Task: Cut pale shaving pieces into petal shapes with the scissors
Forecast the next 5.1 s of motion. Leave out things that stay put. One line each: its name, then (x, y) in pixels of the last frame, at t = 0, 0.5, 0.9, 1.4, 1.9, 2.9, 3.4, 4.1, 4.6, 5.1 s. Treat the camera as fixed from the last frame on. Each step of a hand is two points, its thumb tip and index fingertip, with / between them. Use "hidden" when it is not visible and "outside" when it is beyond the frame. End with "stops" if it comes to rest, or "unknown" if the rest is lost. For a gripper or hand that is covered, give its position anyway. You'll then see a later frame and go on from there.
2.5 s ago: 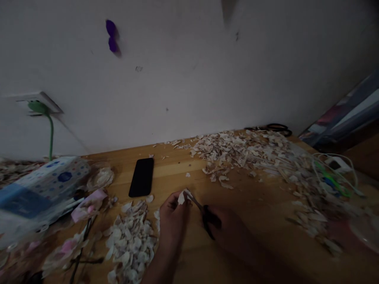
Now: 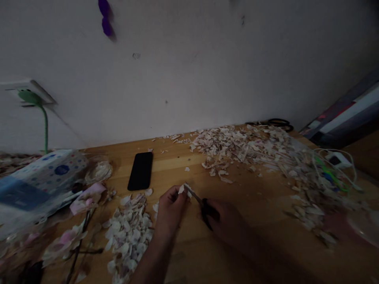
left hand: (188, 188)/(190, 195) (185, 187)/(187, 198) (187, 188)/(189, 199) (189, 189)/(194, 199) (190, 188)/(190, 190) (188, 187)/(188, 192) (188, 188)/(189, 192) (189, 189)/(190, 195) (189, 190)/(190, 199) (191, 191)/(190, 202)

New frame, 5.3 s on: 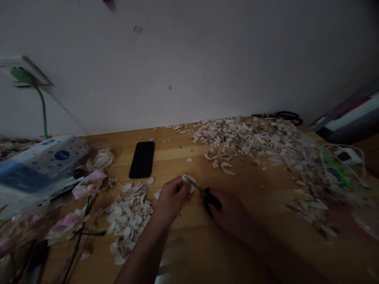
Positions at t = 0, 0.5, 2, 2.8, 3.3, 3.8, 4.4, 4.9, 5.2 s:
right hand: (209, 203)/(207, 204) (209, 203)/(207, 202) (210, 202)/(206, 199) (209, 202)/(205, 196) (208, 202)/(206, 198) (209, 203)/(205, 197) (209, 202)/(205, 199) stops

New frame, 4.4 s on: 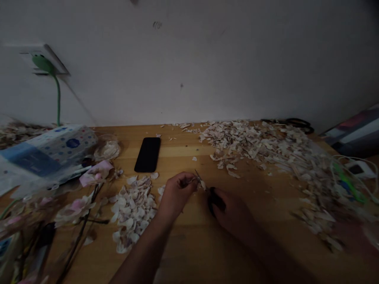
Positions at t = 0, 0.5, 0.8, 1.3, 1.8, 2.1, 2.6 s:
left hand: (200, 180)/(198, 182) (200, 179)/(198, 182) (201, 181)/(199, 183) (200, 181)/(199, 187) (198, 180)/(198, 187) (197, 180)/(198, 188) (195, 183)/(197, 191)

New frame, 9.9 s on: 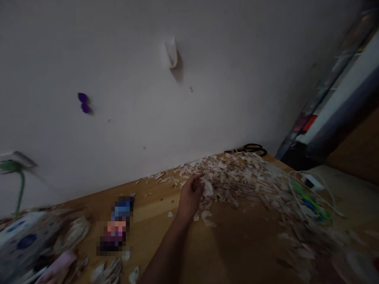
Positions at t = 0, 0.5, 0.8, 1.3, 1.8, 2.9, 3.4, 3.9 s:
black-handled scissors: hidden (189, 244) (185, 247) (185, 242) (186, 242) (185, 249) (179, 251) (171, 262)
broad pale shaving piece: (207, 189) (181, 245) (176, 246) (176, 246) (176, 246) (173, 248) (146, 241) (146, 250)
left hand: (203, 183)/(203, 177) (174, 249)/(173, 248) (137, 250)/(142, 246) (117, 219)/(113, 219) (117, 218)/(113, 216) (163, 249)/(166, 241) (144, 241)/(144, 241) (145, 247)/(145, 247)

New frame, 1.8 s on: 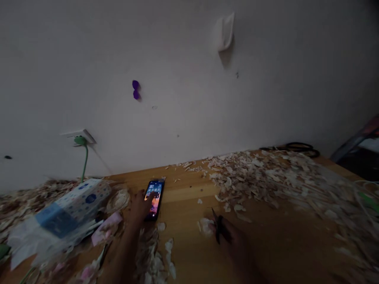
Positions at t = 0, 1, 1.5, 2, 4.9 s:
black-handled scissors: (219, 226) (218, 233) (211, 233) (203, 240) (206, 240)
broad pale shaving piece: (206, 226) (203, 229) (179, 218) (179, 224) (183, 226)
left hand: (154, 193)/(149, 191) (196, 227)/(198, 221) (181, 216)/(178, 216) (182, 221)/(181, 221) (189, 224)/(189, 221)
right hand: (212, 226)/(210, 221) (218, 238)/(210, 225) (212, 237)/(208, 230) (209, 251)/(205, 244) (210, 247)/(208, 244)

